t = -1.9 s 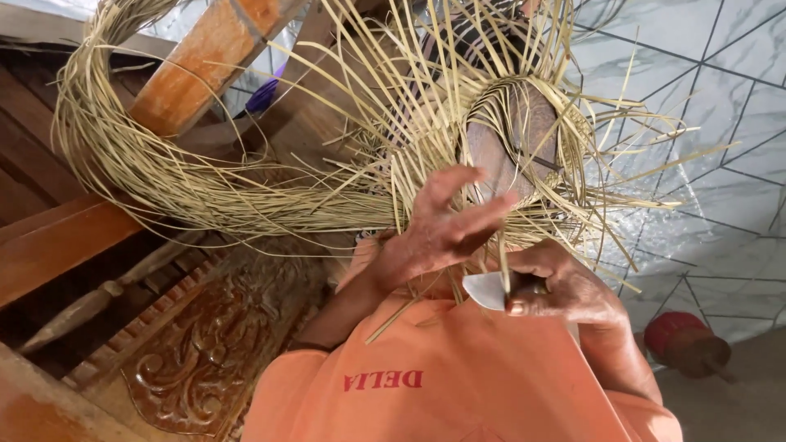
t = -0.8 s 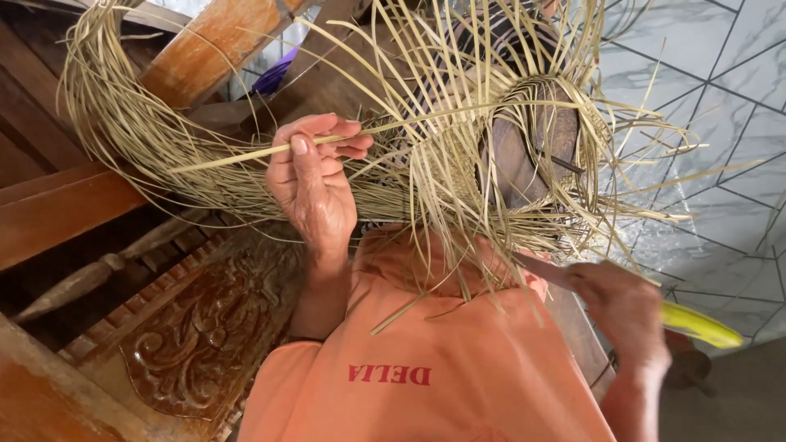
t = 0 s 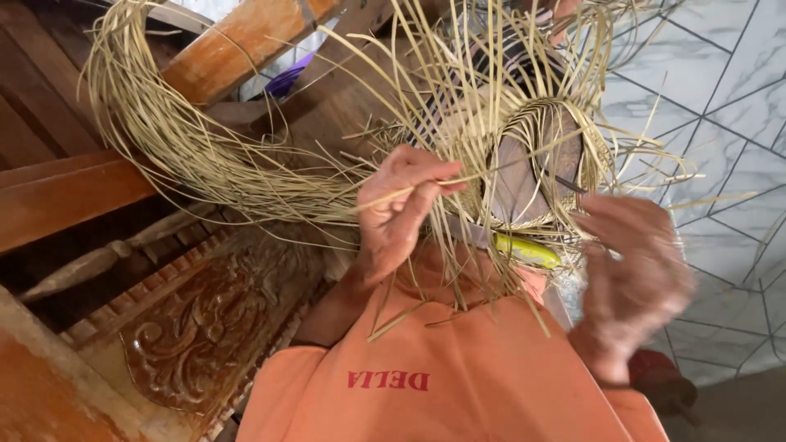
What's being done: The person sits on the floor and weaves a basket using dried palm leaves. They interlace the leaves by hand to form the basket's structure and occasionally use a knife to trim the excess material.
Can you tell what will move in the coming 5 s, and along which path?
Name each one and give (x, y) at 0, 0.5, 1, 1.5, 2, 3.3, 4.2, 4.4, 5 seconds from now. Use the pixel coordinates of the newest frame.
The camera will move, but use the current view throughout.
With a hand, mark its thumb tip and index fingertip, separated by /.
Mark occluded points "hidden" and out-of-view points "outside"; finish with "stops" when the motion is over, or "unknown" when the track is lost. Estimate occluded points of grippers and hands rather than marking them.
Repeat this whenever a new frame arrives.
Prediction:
partly woven palm leaf basket: (516, 153) (503, 152) (494, 154) (507, 158) (500, 154) (498, 153) (501, 149) (504, 151) (509, 156)
left hand: (433, 182)/(450, 167) (395, 167)/(400, 174) (339, 175)/(347, 185) (300, 164)/(311, 170) (387, 173)/(405, 178) (311, 179)/(321, 190) (341, 171)/(347, 144) (417, 158)/(415, 145) (416, 148)/(414, 162)
right hand: (587, 235)/(578, 212) (478, 170)/(476, 179) (500, 142)/(499, 148) (672, 118)/(674, 106) (441, 161)/(437, 158) (450, 141)/(455, 148) (449, 138)/(452, 146) (448, 137)/(450, 147) (580, 86)/(596, 96)

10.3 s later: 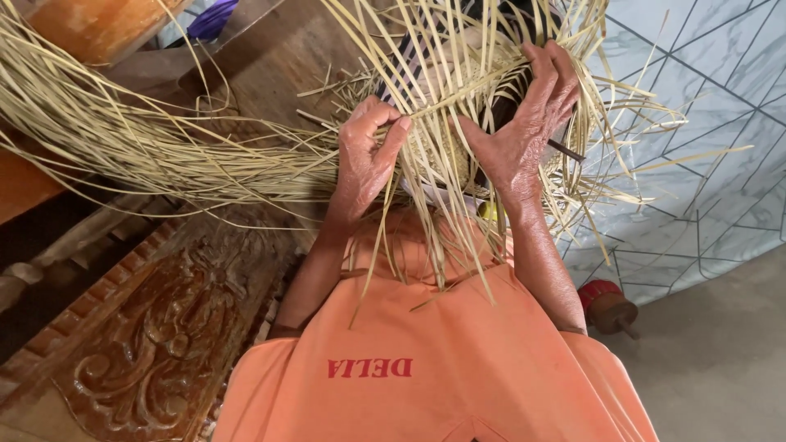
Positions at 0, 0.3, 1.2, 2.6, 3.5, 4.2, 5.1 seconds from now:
left hand: (407, 118)/(400, 137) (403, 119)/(401, 134) (410, 117)/(415, 126) (381, 120)/(393, 107) (416, 124)/(421, 128) (415, 110)/(424, 117) (432, 107)/(420, 76)
right hand: (451, 111)/(524, 49) (455, 124)/(512, 47) (411, 130)/(403, 126) (420, 92)/(426, 119) (415, 100)/(428, 123) (435, 109)/(439, 115) (420, 90)/(431, 81)

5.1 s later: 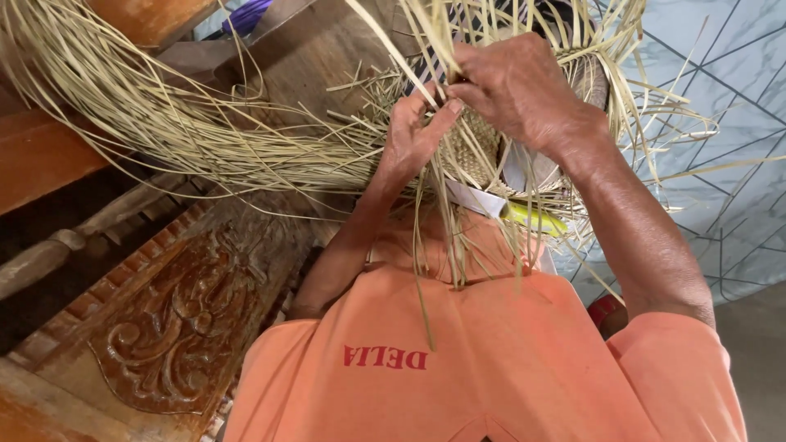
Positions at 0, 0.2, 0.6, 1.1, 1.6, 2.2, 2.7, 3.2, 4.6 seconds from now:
partly woven palm leaf basket: (522, 123) (522, 123) (526, 122) (529, 127) (528, 124) (538, 123) stops
left hand: (462, 103)/(451, 74) (460, 103)/(464, 88) (467, 99)/(469, 106) (443, 139)/(448, 100) (470, 99)/(463, 81) (473, 99)/(469, 114) (484, 94)/(482, 83) (483, 92)/(484, 85) (428, 88)/(479, 94)
right hand: (451, 87)/(462, 79) (458, 100)/(468, 85) (483, 115)/(481, 118) (470, 94)/(467, 110) (470, 90)/(472, 71) (498, 111)/(482, 118) (474, 82)/(482, 69) (483, 101)/(481, 104) (526, 127)/(538, 146)

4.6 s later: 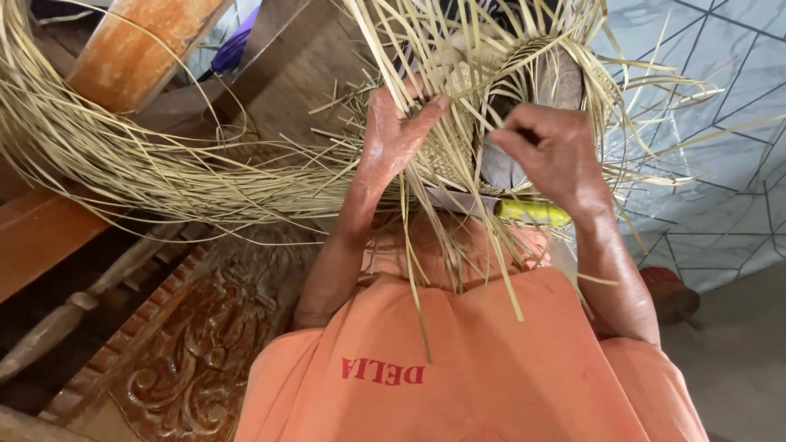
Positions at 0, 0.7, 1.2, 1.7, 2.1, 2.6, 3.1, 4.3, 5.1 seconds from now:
partly woven palm leaf basket: (501, 117) (491, 118) (484, 124) (485, 125) (481, 125) (487, 124) (489, 125) (504, 128) (497, 130)
left hand: (386, 107)/(442, 101) (423, 101)/(441, 95) (442, 99)/(439, 82) (440, 114)/(446, 88) (446, 137)/(441, 108) (431, 104)/(409, 80) (449, 96)/(442, 109) (450, 109)/(406, 114) (446, 104)/(409, 133)
right hand: (487, 131)/(502, 148) (487, 122)/(504, 125) (455, 112)/(444, 106) (439, 91)/(443, 108) (450, 115)/(448, 124) (424, 12)/(437, 13) (451, 123)/(475, 138) (586, 284)/(568, 293) (494, 120)/(476, 134)

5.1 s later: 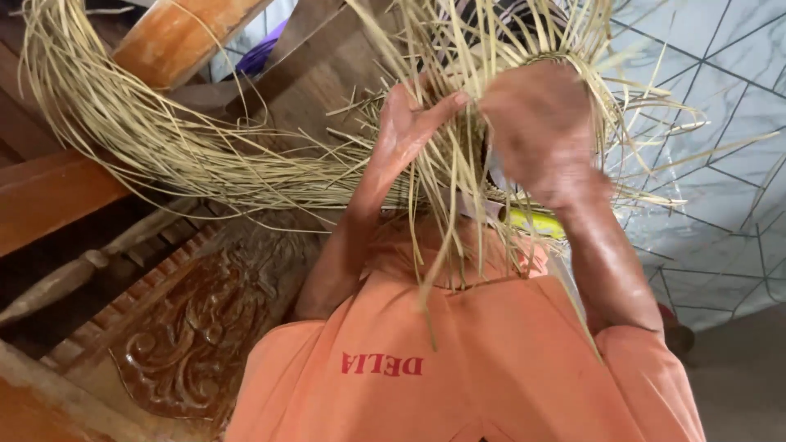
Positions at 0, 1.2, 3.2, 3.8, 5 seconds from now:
partly woven palm leaf basket: (508, 125) (482, 133) (459, 141) (478, 134) (478, 133)
left hand: (463, 101)/(426, 127) (332, 138)/(350, 137) (285, 168)/(304, 171) (341, 131)/(344, 138) (394, 129)/(393, 121)
right hand: (508, 112)/(490, 124) (599, 54)/(594, 54) unknown

